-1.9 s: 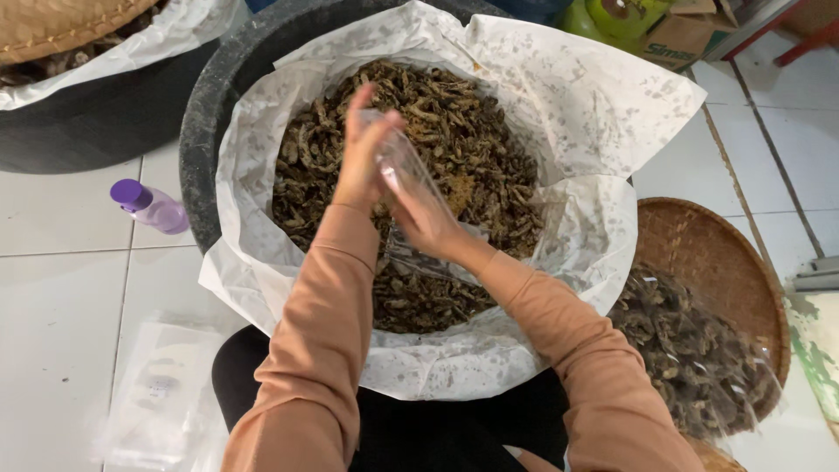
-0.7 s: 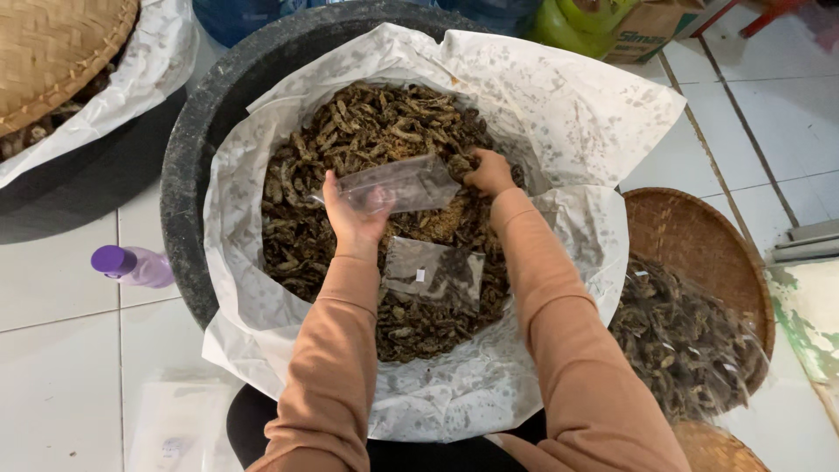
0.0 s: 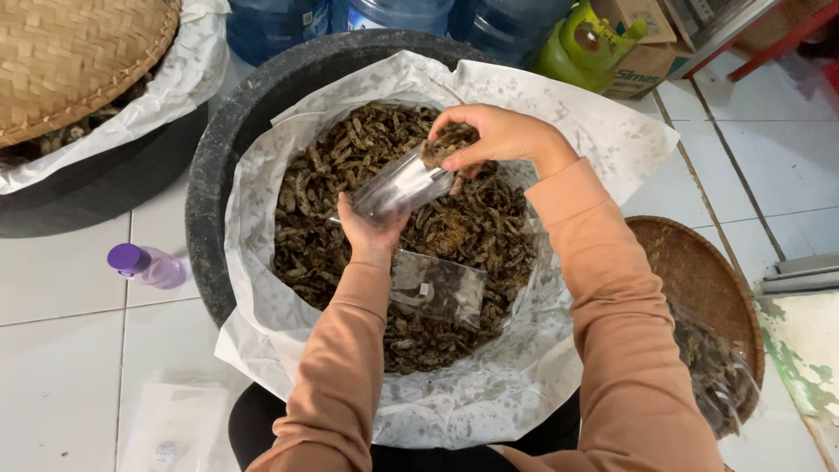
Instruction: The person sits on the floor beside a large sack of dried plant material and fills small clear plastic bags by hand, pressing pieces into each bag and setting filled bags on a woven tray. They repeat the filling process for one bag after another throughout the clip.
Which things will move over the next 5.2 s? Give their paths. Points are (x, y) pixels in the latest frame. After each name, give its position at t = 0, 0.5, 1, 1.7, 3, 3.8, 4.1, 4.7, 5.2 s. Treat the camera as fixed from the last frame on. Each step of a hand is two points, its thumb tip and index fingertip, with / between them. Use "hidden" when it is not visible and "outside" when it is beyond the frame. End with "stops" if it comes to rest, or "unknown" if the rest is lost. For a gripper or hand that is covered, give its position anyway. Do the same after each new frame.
small clear plastic bag: (399, 187) (383, 178) (373, 171) (372, 174) (385, 175) (356, 170) (368, 168) (376, 163) (379, 167)
left hand: (340, 194)/(365, 188) (321, 200)/(353, 181) (306, 200)/(338, 177) (307, 200)/(338, 180) (310, 189)/(344, 168) (284, 196)/(316, 168) (294, 197)/(327, 171) (298, 191)/(328, 163) (300, 193)/(334, 162)
right hand: (449, 166)/(437, 141) (430, 135)/(416, 111) (401, 210)/(426, 153) (451, 180)/(452, 167) (439, 159)/(434, 141) (401, 149)/(427, 110) (444, 146)/(457, 124) (474, 138)/(477, 111) (447, 188)/(455, 142)

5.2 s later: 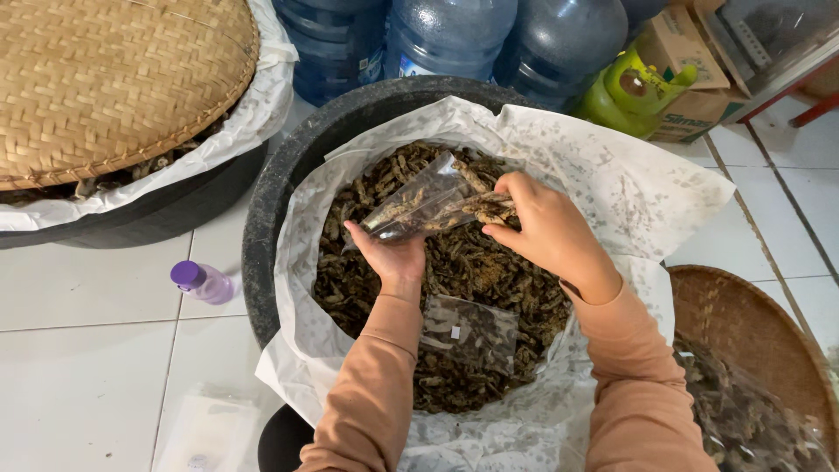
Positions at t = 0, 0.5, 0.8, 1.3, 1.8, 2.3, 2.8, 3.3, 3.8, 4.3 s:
small clear plastic bag: (419, 202) (418, 212) (401, 214) (402, 216) (403, 207) (390, 215) (396, 207) (400, 199) (409, 203) (508, 263)
left hand: (345, 223)/(377, 195) (362, 222)/(385, 200) (354, 207)/(378, 187) (379, 207)/(398, 198) (366, 209)/(396, 193) (350, 216)/(372, 201) (357, 210)/(379, 193) (370, 201)/(394, 185) (391, 206)/(412, 197) (517, 293)/(540, 310)
right hand: (486, 227)/(496, 183) (493, 208)/(499, 193) (492, 234)/(504, 234) (448, 246)/(450, 245) (440, 231)/(428, 216) (476, 233)/(471, 219) (476, 215)/(476, 204) (455, 231)/(452, 218) (444, 223)/(438, 203) (529, 315)/(540, 264)

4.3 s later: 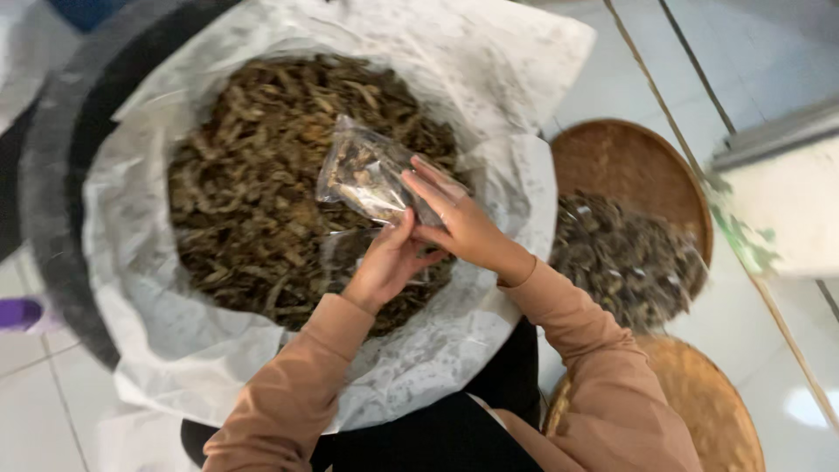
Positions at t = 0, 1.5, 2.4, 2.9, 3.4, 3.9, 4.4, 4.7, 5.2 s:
small clear plastic bag: (357, 257) (357, 257) (349, 240) (339, 159) (304, 147) (406, 133) (305, 188) (232, 177) (265, 169)
left hand: (401, 206)/(433, 214) (134, 261)/(50, 252) (411, 237)/(408, 237) (262, 147)/(276, 165) (316, 154)/(312, 156) (407, 200)/(395, 158) (287, 157)/(250, 120) (141, 178)/(141, 185) (194, 178)/(214, 175)
right hand: (417, 225)/(411, 170) (547, 114)/(560, 84) (423, 112)/(427, 92) (404, 122)/(402, 105) (350, 187)/(323, 160) (394, 129)/(396, 83) (307, 225)/(279, 189) (324, 154)/(342, 124) (340, 187)/(351, 139)

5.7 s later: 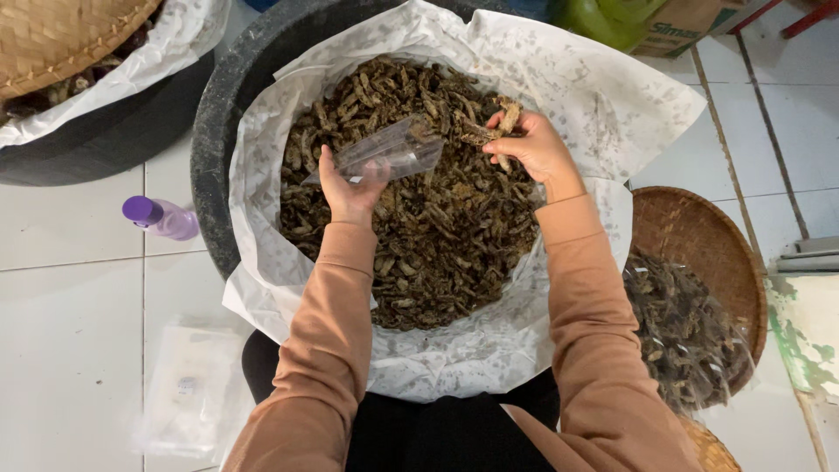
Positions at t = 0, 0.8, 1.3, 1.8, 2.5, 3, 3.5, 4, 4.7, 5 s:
small clear plastic bag: (384, 152) (373, 138) (376, 133) (373, 137) (366, 135) (367, 134) (385, 139) (374, 129) (368, 144) (365, 135)
left hand: (323, 146)/(346, 148) (311, 155)/(345, 149) (304, 162)/(345, 140) (300, 162)/(343, 143) (290, 155)/(328, 135) (297, 155)/(332, 138) (314, 154)/(355, 136) (303, 154)/(343, 136) (311, 151)/(339, 124) (308, 150)/(326, 129)
right hand: (486, 144)/(488, 128) (424, 109)/(419, 84) (434, 104)/(418, 75) (422, 79)/(411, 44) (402, 195)/(428, 146) (450, 173)/(454, 165) (402, 105)/(409, 84) (412, 96)/(413, 69) (414, 161)/(398, 167) (418, 151)/(415, 129)

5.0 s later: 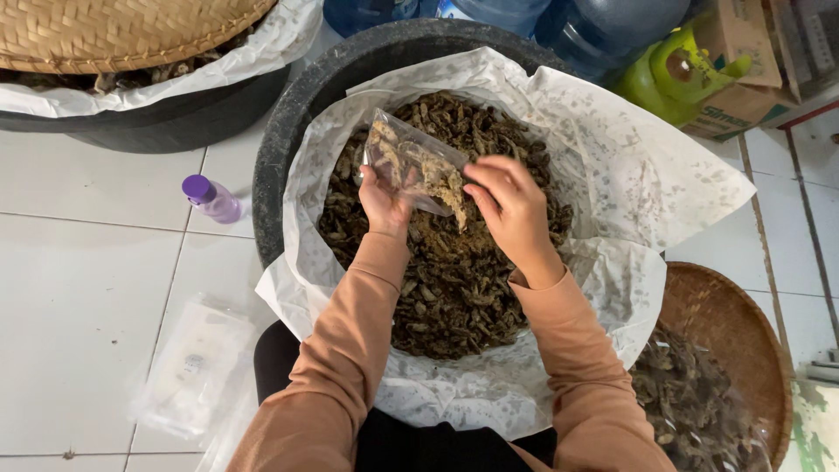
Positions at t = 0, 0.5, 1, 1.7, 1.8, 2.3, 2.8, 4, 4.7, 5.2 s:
small clear plastic bag: (414, 163) (413, 151) (399, 147) (385, 152) (387, 153) (415, 151) (409, 153) (409, 147) (390, 154) (409, 151)
left hand: (359, 166)/(380, 151) (394, 147)/(410, 140) (388, 147)/(399, 141) (351, 148)/(370, 133) (350, 156)/(371, 138) (397, 156)/(404, 154) (371, 149)/(402, 138) (384, 145)/(403, 137) (350, 153)/(375, 136) (354, 149)/(395, 132)
right hand: (469, 187)/(471, 167) (448, 185)/(442, 170) (454, 201)/(440, 201) (439, 178)/(449, 157) (469, 172)/(480, 150) (457, 174)/(458, 161) (457, 171)/(457, 162) (453, 173)/(448, 155) (447, 192)/(447, 176) (449, 193)/(446, 187)

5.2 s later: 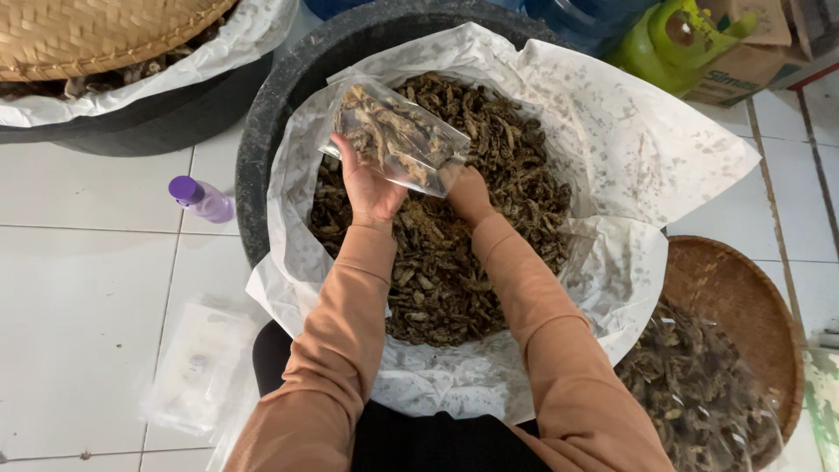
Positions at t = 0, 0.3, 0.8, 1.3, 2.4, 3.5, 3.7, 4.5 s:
small clear plastic bag: (396, 136) (386, 142) (412, 142) (541, 165) hidden hidden hidden hidden
small clear plastic bag: hidden hidden hidden hidden (195, 344) (504, 187) (490, 210) (395, 156)
left hand: (338, 137)/(380, 117) (358, 133)/(369, 128) (402, 140)/(419, 133) (506, 241)/(513, 221) (226, 330)/(212, 331) (484, 189)/(484, 160) (475, 196)/(480, 177) (421, 154)/(411, 162)
right hand: (443, 177)/(440, 170) (490, 135)/(491, 128) (437, 175)/(438, 171) (534, 218)/(561, 178) (700, 254)/(712, 239) (565, 143)/(581, 120) (517, 160)/(532, 133) (438, 204)/(430, 179)

